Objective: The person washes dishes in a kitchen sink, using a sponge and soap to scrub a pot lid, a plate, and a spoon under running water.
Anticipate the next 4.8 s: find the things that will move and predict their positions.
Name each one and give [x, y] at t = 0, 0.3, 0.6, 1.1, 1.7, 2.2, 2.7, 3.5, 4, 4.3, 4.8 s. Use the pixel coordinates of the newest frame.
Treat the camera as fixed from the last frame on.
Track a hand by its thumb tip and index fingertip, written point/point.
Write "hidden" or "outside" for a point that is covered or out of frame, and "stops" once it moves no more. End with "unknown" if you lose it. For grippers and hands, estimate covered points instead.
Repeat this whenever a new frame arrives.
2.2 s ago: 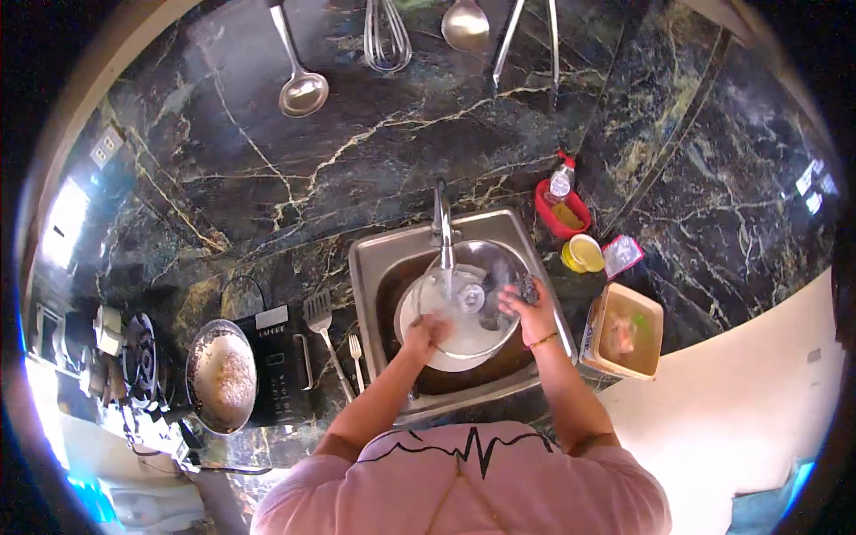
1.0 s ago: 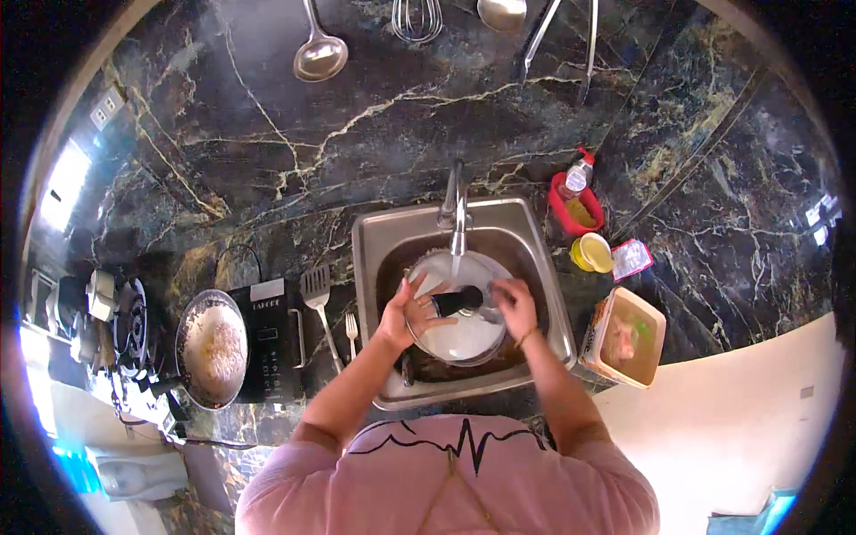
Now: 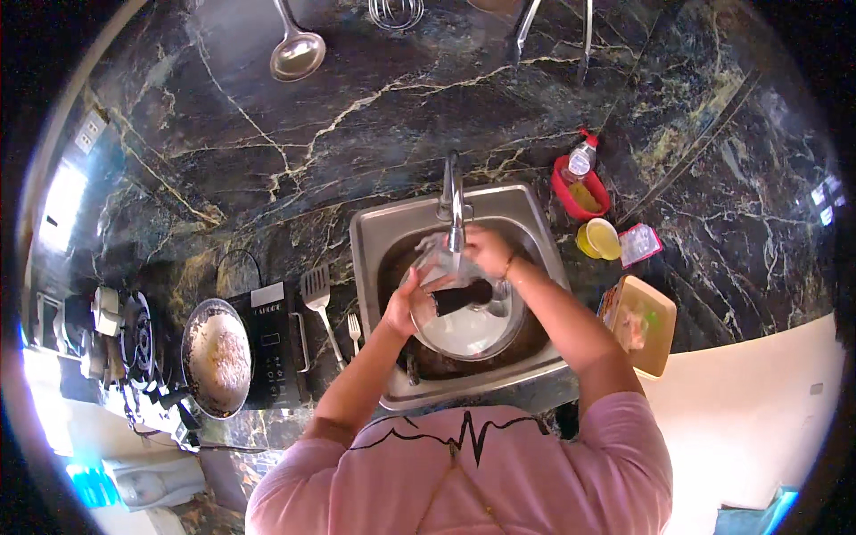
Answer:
glass pot lid with black handle: [463, 304] [441, 280] [455, 284] [453, 291] [472, 316] [459, 293] [472, 290] [467, 306] [497, 278] [494, 266] [466, 285]
steel wool scrubber: hidden hidden [495, 287] [485, 304] [478, 251] [512, 275] [515, 314] [514, 321] [536, 308] [529, 302] [545, 284]
left hand: [411, 268]/[438, 263] [380, 271]/[403, 254] [389, 276]/[410, 258] [394, 282]/[411, 263] [439, 317]/[452, 278] [416, 298]/[422, 264] [422, 276]/[427, 279] [514, 247]/[498, 246] [453, 245]/[449, 257] [475, 306]/[479, 312] [413, 292]/[428, 274]
right hand: [452, 247]/[451, 246] [483, 275]/[484, 272] [481, 291]/[485, 288] [474, 313]/[477, 305] [461, 260]/[463, 255] [515, 259]/[514, 258] [529, 293]/[506, 296] [525, 295]/[503, 298] [553, 289]/[533, 288] [544, 287]/[524, 280] [530, 283]/[547, 278]

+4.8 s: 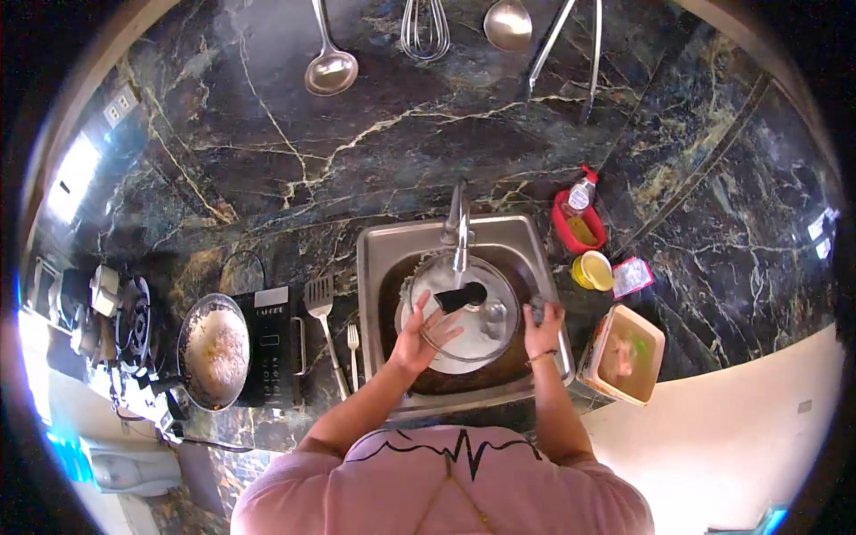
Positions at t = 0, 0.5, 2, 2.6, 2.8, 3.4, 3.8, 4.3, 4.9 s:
glass pot lid with black handle: [464, 305] [474, 317] [384, 313] [361, 270] [360, 267] [357, 268] [391, 277] [382, 275] [363, 258]
left hand: [414, 307]/[429, 292] [431, 312]/[447, 303] [324, 311]/[345, 303] [304, 281]/[333, 274] [306, 278]/[328, 269] [306, 279]/[322, 269] [345, 303]/[361, 289] [341, 359]/[332, 337] [341, 379]/[331, 353]
right hand: [525, 308]/[541, 305] [449, 334]/[442, 314] [461, 241]/[465, 225] [463, 226]/[467, 219] [466, 216]/[470, 217] [477, 273]/[479, 264] [455, 296]/[444, 289] [428, 281]/[426, 264] [401, 277]/[403, 281]

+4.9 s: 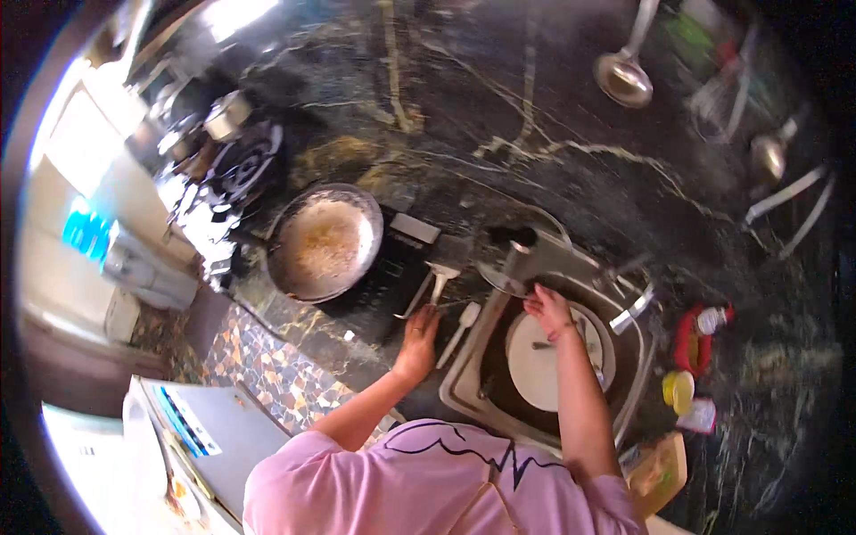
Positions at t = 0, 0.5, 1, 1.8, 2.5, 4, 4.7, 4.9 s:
yellow sponge: hidden hidden hidden hidden hidden [669, 383] [669, 349] [570, 353]
large steel spoon: hidden hidden [566, 363] [548, 342] [547, 355] [559, 345] stops
small steel spoon: hidden hidden [569, 378] hidden hidden [591, 353] stops
left hand: [428, 341]/[437, 313] [517, 362]/[532, 345] [541, 362]/[545, 347] [538, 346]/[540, 339] [551, 359]/[548, 360] [541, 345]/[536, 347] [545, 357]/[541, 360] [557, 366]/[553, 371]
right hand: [537, 286]/[534, 289] [571, 364]/[581, 348] [621, 302]/[636, 290] [570, 331]/[569, 328] [567, 341]/[568, 334] [685, 375]/[685, 380] [671, 352]/[667, 350] [569, 362]/[569, 356]

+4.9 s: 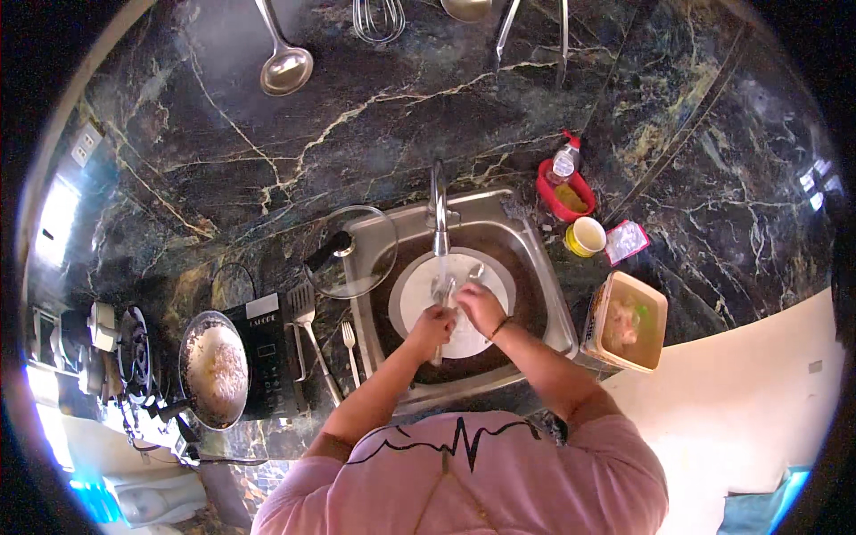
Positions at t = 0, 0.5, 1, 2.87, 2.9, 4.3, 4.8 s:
yellow sponge: [456, 294] [479, 302] [464, 333] [470, 313] [468, 316] [454, 356] [515, 348]
bunch of steel forks and cutlery: [439, 302] [443, 306] [444, 326] [460, 337] [459, 336] [456, 318] [508, 290]
left hand: [454, 314]/[455, 319] [448, 324]/[450, 329] [456, 334]/[457, 334] [476, 339]/[475, 352] [479, 341]/[477, 353] [464, 322]/[482, 321] [501, 283]/[502, 297]
right hand: [461, 302]/[457, 298] [488, 284]/[478, 284] [459, 319]/[454, 310] [479, 322]/[473, 313] [480, 322]/[472, 314] [456, 345]/[446, 337] [518, 338]/[513, 337]

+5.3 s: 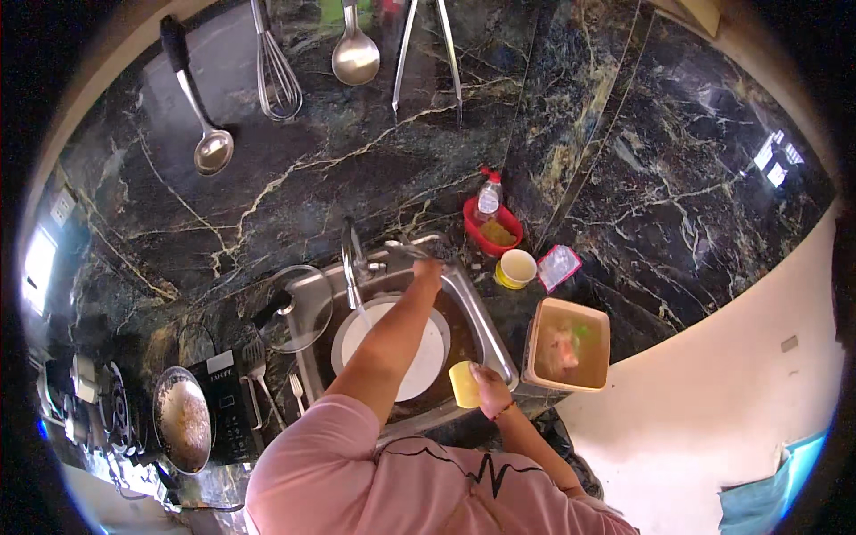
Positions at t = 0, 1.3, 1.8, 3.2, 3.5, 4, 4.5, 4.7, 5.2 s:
yellow sponge: [464, 384] [454, 361] [425, 342] [451, 301] [487, 289] [455, 299] [408, 353] [412, 341] [419, 364]
large steel spoon: [374, 346] [374, 346] [374, 346] [370, 349] [380, 350] [385, 342] [416, 344] [412, 359] [407, 352]
small steel spoon: hidden [422, 346] [405, 358] [434, 272] [477, 261] [491, 277] stops
bunch of steel forks and cutlery: [412, 251] [443, 256] stops
left hand: [438, 255]/[439, 256] [419, 368]/[421, 367] [402, 372]/[402, 382] [371, 357]/[362, 355] [377, 361]/[371, 363] [403, 357]/[390, 356] [411, 366]/[417, 368] [413, 377]/[414, 380] [400, 377]/[404, 379]
right hand: [472, 368]/[465, 370] [447, 359]/[453, 349] [427, 343]/[427, 329] [454, 300]/[453, 292] [492, 287]/[490, 285] [469, 308]/[460, 289] [418, 354]/[418, 339] [424, 343]/[419, 330] [423, 344]/[416, 336]

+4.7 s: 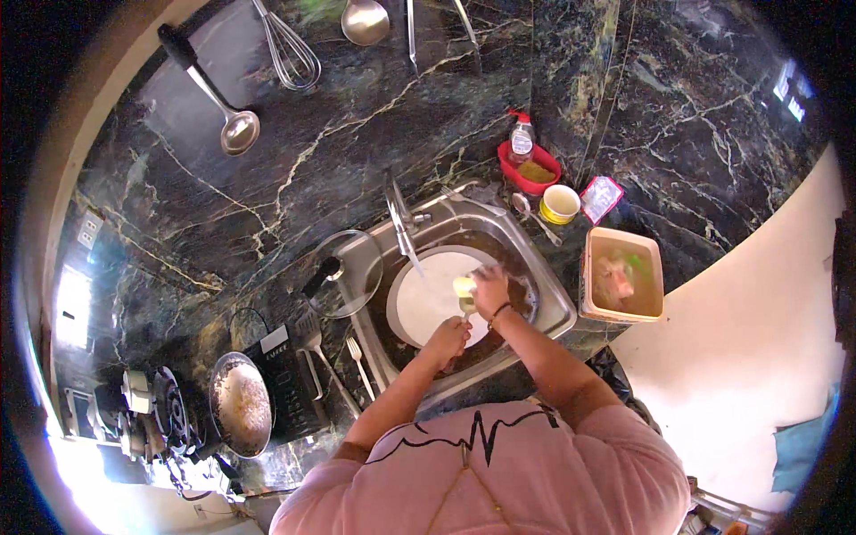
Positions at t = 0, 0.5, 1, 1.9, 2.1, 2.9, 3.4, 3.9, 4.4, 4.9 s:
yellow sponge: [464, 286] [474, 307] [467, 305] [470, 270] [535, 197] [557, 205] stops
large steel spoon: [465, 309] [458, 302] [456, 306] [460, 315] [448, 308] [421, 317] [411, 296] [415, 282] [417, 285] [411, 288]
left hand: [469, 327]/[470, 329] [456, 327]/[460, 329] [459, 315]/[463, 318] [455, 312]/[458, 324] [443, 309]/[448, 321] [425, 327]/[427, 329] [420, 310]/[419, 307] [425, 300]/[422, 288] stops
right hand: [475, 290]/[469, 278] [475, 290]/[467, 283] [464, 305]/[462, 293] [475, 278]/[481, 261] [530, 206]/[543, 198] [498, 185]/[495, 184] [449, 299]/[445, 291] [422, 277]/[419, 271] [425, 273]/[422, 271] [409, 278]/[411, 276]

